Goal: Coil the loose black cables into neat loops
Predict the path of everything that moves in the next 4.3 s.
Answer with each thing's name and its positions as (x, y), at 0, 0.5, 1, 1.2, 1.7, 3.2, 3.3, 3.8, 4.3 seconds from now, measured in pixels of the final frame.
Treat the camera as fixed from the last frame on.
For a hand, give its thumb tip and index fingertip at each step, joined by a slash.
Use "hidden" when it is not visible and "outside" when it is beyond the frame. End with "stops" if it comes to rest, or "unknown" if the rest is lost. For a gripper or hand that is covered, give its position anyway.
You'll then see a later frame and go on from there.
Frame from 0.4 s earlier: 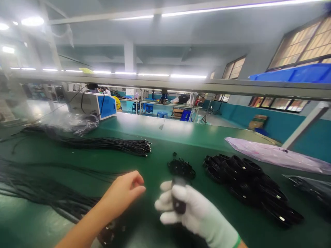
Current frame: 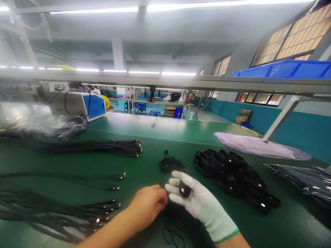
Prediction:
black cable: (185, 185) (183, 187) (175, 197) (169, 199) (168, 204) (161, 206) (157, 205) (153, 206) (148, 206)
black elastic band: hidden hidden (158, 197) (156, 213) (150, 204) hidden hidden hidden hidden
left hand: (159, 204)/(164, 206) (163, 189)/(158, 192) (151, 192)/(150, 199) (149, 218)/(152, 216) (141, 222)/(153, 191) (152, 200)/(165, 189) (152, 194)/(161, 186) (148, 194)/(153, 188) (149, 205)/(145, 210)
right hand: (180, 173)/(175, 174) (173, 180)/(173, 175) (172, 201)/(163, 193) (167, 215)/(158, 202) (165, 206)/(152, 194) unknown

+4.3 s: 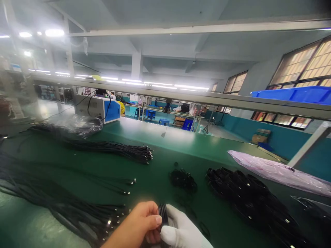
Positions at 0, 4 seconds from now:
left hand: (162, 217)/(157, 222) (165, 211)/(167, 224)
right hand: (169, 230)/(157, 219) (162, 215)/(143, 245)

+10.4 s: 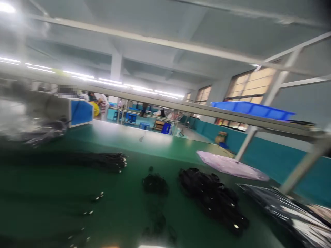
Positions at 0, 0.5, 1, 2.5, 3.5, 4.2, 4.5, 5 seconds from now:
black cable: hidden hidden (129, 247) (126, 240) (170, 204) (160, 211) (153, 214) (148, 223)

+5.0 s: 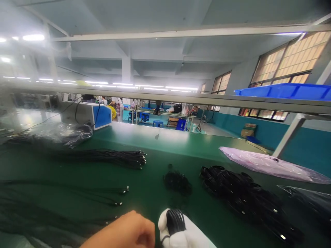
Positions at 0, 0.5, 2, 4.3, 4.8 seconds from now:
black cable: (175, 222) (168, 222) (165, 223) hidden hidden
left hand: outside outside/(162, 212) (159, 216)/(168, 204) (101, 208)/(105, 206) (74, 196)/(77, 196)
right hand: (171, 247)/(164, 226) outside/(153, 214) (172, 213)/(158, 214) unknown

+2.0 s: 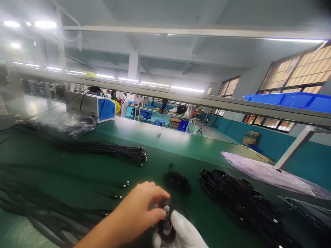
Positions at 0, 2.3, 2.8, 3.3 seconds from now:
left hand: (160, 213)/(170, 202) (102, 199)/(106, 198) (76, 185)/(79, 185) (136, 210)/(139, 218)

